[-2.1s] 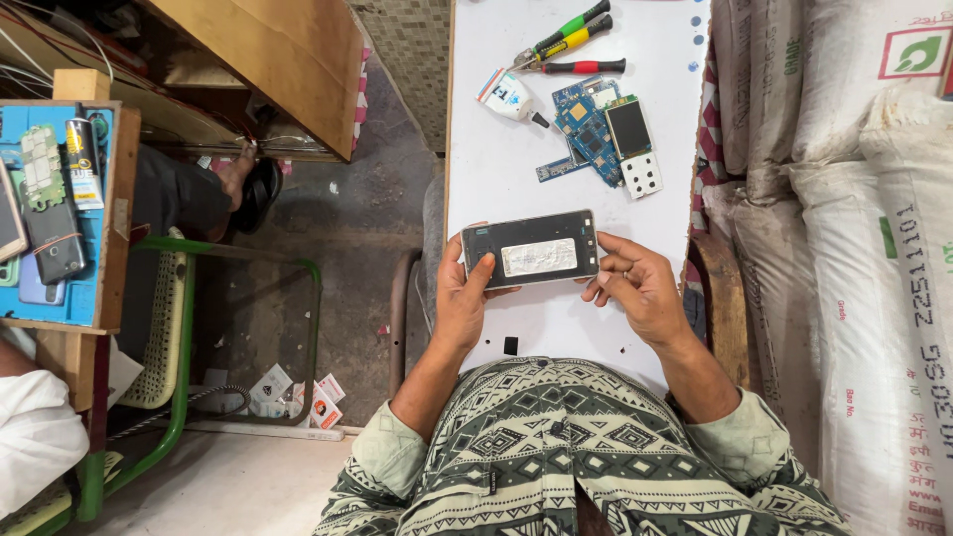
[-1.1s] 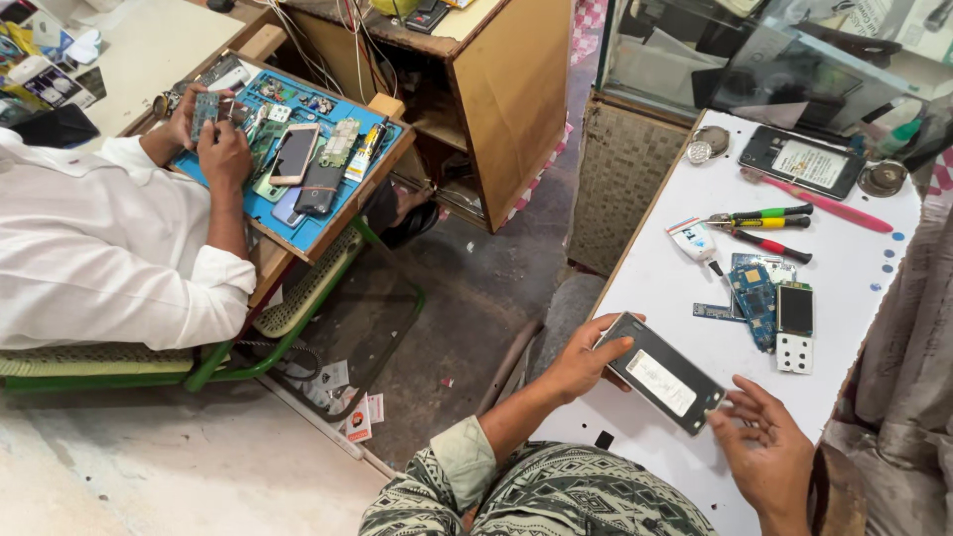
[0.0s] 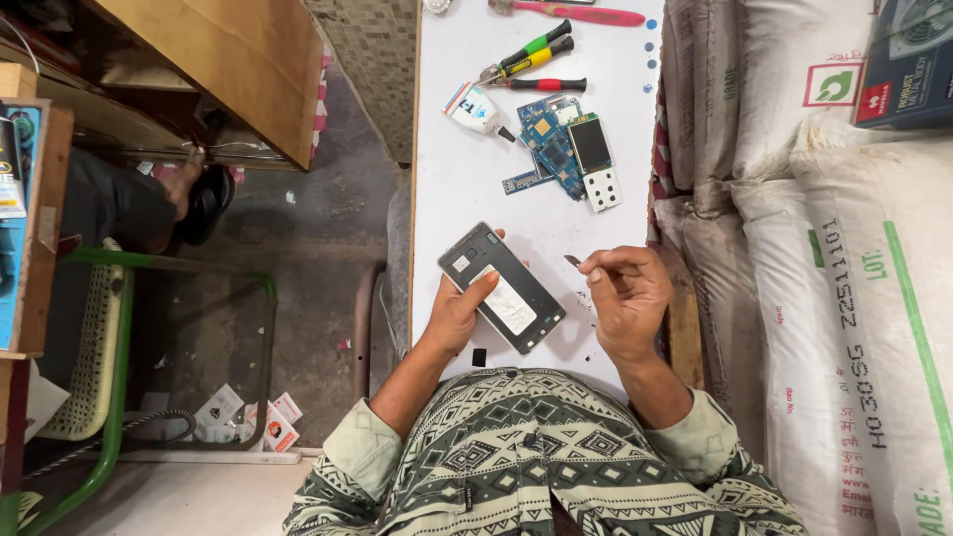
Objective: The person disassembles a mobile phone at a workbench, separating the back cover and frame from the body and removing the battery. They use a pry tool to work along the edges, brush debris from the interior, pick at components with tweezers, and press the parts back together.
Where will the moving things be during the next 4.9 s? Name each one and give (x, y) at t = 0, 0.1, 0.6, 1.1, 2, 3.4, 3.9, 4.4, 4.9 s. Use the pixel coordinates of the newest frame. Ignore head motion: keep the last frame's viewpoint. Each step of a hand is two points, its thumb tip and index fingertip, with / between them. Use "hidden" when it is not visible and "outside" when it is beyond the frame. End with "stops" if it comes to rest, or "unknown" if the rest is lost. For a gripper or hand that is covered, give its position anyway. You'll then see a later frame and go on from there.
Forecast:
black smartphone with white label: (502, 289) (504, 290) (506, 290) (506, 288) (505, 289) (525, 311) (526, 291) (532, 295) (532, 302)
left hand: (497, 273)/(501, 236) (499, 274)/(501, 237) (502, 274)/(505, 239) (503, 276)/(505, 239) (504, 276)/(504, 239) (518, 312)/(544, 297) (532, 286)/(550, 274) (534, 280)/(556, 272) (540, 281)/(556, 270)
right hand: (594, 269)/(609, 259) (596, 271)/(612, 264) (598, 281)/(617, 275) (598, 279)/(619, 277) (611, 276)/(638, 265) (506, 278)/(502, 251) (511, 246)/(508, 239) (522, 239)/(517, 235) (536, 238)/(528, 235)

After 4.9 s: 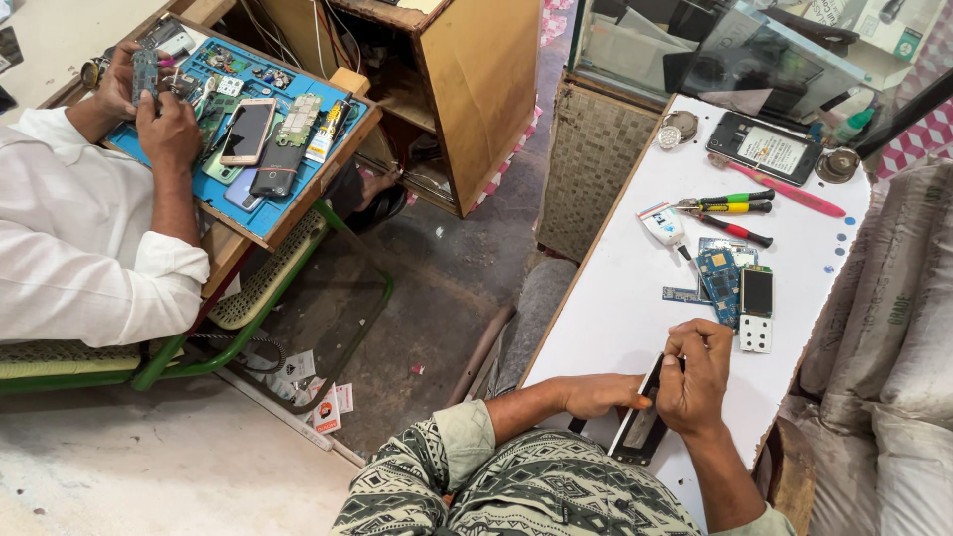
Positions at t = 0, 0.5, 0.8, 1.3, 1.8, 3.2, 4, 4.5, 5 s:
black smartphone with white label: (640, 415) (628, 390) (621, 377) (623, 392) (629, 402) (629, 415) stops
left hand: (655, 401)/(670, 400) (632, 364)/(663, 380) (607, 340)/(660, 345) (625, 392)/(645, 383) (627, 408)/(640, 404) (630, 401)/(640, 404) (632, 378)/(634, 380) (630, 381)/(634, 380) (626, 389)/(627, 384)
right hand: (675, 359)/(668, 352) (677, 354)/(676, 344) (691, 391)/(692, 381) (659, 395)/(686, 356) (634, 359)/(650, 325) (670, 378)/(660, 376) (656, 389)/(650, 381) (644, 385)/(645, 382) (656, 380)/(651, 375)

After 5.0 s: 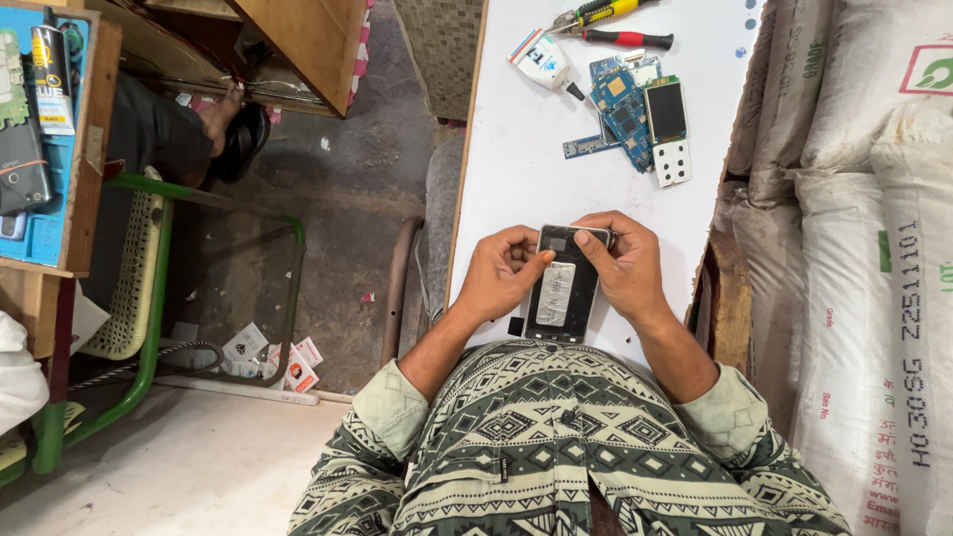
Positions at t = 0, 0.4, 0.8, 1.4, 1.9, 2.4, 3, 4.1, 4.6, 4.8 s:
black smartphone with white label: (564, 284) (559, 277) (558, 278) (555, 245) (556, 242) (552, 226) (585, 276) (588, 300) stops
left hand: (552, 255)/(552, 248) (542, 248)/(539, 250) (542, 246)/(537, 249) (504, 210)/(522, 210) (525, 227)/(531, 203) (543, 262)/(528, 207) (515, 307)/(546, 253) (599, 255)/(603, 243) (602, 260)/(604, 256) (596, 256)/(600, 252)
right hand: (578, 235)/(573, 230) (586, 243)/(575, 218) (581, 239)/(568, 235) (581, 255)/(576, 205) (580, 255)/(579, 203) (579, 257)/(585, 204) (642, 229)/(635, 210) (619, 251)/(610, 253) (613, 248)/(621, 251) (610, 248)/(616, 249)

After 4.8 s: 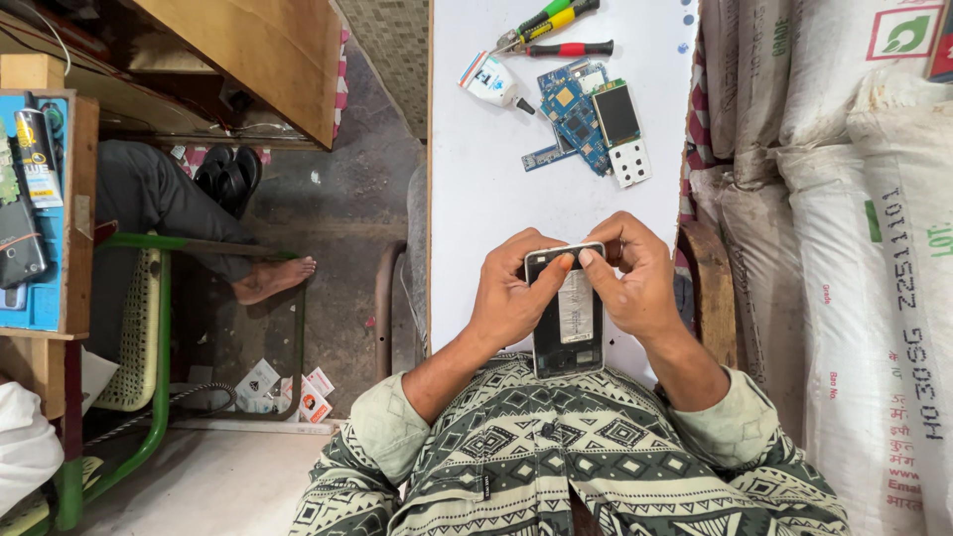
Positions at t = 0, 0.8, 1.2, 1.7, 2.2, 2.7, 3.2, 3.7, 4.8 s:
black smartphone with white label: (567, 311) (565, 307) (560, 301) (546, 295) (547, 294) (539, 266) (459, 239) (490, 277) (537, 292)
small metal pry blade: hidden hidden hidden (603, 246) (603, 246) (605, 247) (607, 248) (603, 254) (613, 223)
left hand: (569, 262)/(573, 257) (569, 260)/(571, 250) (558, 255)/(561, 247) (529, 268)/(532, 245) (531, 289)/(542, 292) (515, 292)/(522, 270) (429, 265)/(435, 237) (451, 267)/(441, 230) (529, 252)/(501, 196)
right hand: (583, 252)/(589, 252) (592, 252)/(588, 243) (589, 244)/(575, 234) (581, 281)/(566, 262) (579, 282)/(562, 263) (570, 277)/(567, 250) (628, 262)/(628, 242) (611, 260)/(614, 254) (597, 211)/(600, 203)

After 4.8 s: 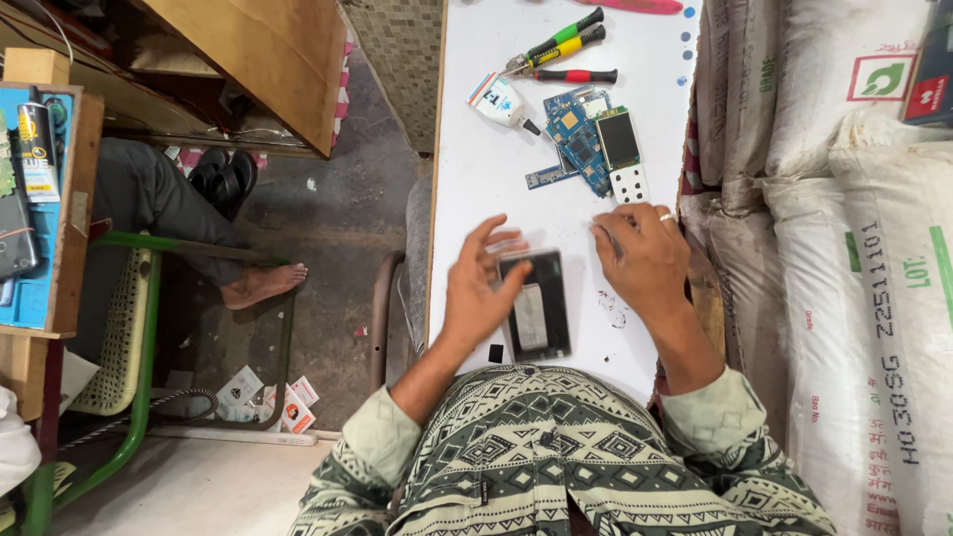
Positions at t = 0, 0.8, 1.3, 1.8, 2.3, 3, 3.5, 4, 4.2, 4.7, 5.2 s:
black smartphone with white label: (535, 307) (520, 279) (493, 259) (505, 248) (508, 250) (505, 250) (505, 251) (502, 251) (506, 254) (508, 260) (525, 262)
small metal pry blade: (612, 243) (600, 225) stops
pink toothbrush: (633, 3) outside (650, 72) (569, 236) (567, 235) (562, 251) (561, 244) (561, 259) (582, 247) (563, 262) (553, 246)
left hand: (528, 267)/(503, 212) (508, 262)/(506, 229) (490, 265)/(487, 204) (508, 277)/(494, 196) (509, 277)/(500, 203) (510, 275)/(494, 197) (508, 279)/(489, 195) (507, 275)/(496, 198) (507, 280)/(515, 212) (519, 275)/(490, 200) (536, 284)/(492, 204)
right hand: (595, 231)/(598, 223) outside (651, 101)/(643, 78) (591, 273)/(571, 234) (588, 275)/(566, 233) (582, 288)/(565, 244) (582, 285)/(563, 239) (583, 293)/(568, 251) (595, 279)/(586, 239) (574, 293)/(569, 241) (565, 279)/(559, 231)

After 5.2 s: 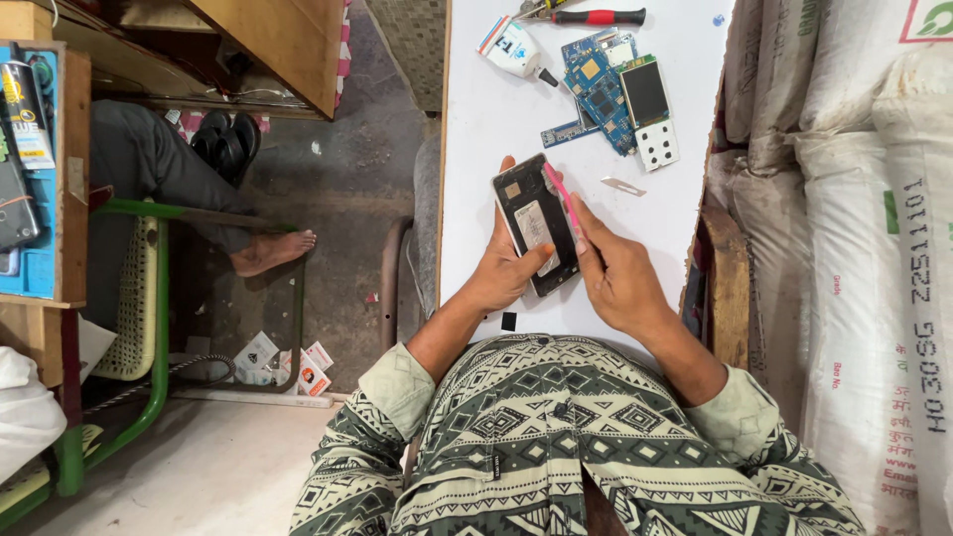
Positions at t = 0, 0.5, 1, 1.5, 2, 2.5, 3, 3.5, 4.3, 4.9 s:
black smartphone with white label: (539, 225) (535, 221) (538, 218) (553, 228) (551, 226) (549, 228) (544, 226) (542, 234) (552, 210) (564, 216)
pink toothbrush: (569, 207) (568, 207) (566, 213) (555, 245) (622, 192) (599, 217) (602, 199) (687, 158) outside outside
left hand: (550, 248)/(504, 163) (550, 242)/(506, 152) (545, 243)/(506, 150) (551, 259)/(524, 150) (555, 249)/(539, 156) (551, 245)/(540, 162) (546, 247)/(545, 163) (546, 250)/(549, 171) (550, 226)/(565, 152) (557, 225)/(558, 163)
right hand: (582, 242)/(576, 191) (580, 247)/(576, 192) (581, 254)/(571, 200) (603, 253)/(559, 230) (640, 229)/(619, 183) (618, 251)/(598, 205) (620, 244)/(603, 198) (697, 199)/(695, 152) outside (677, 91)/(668, 66)

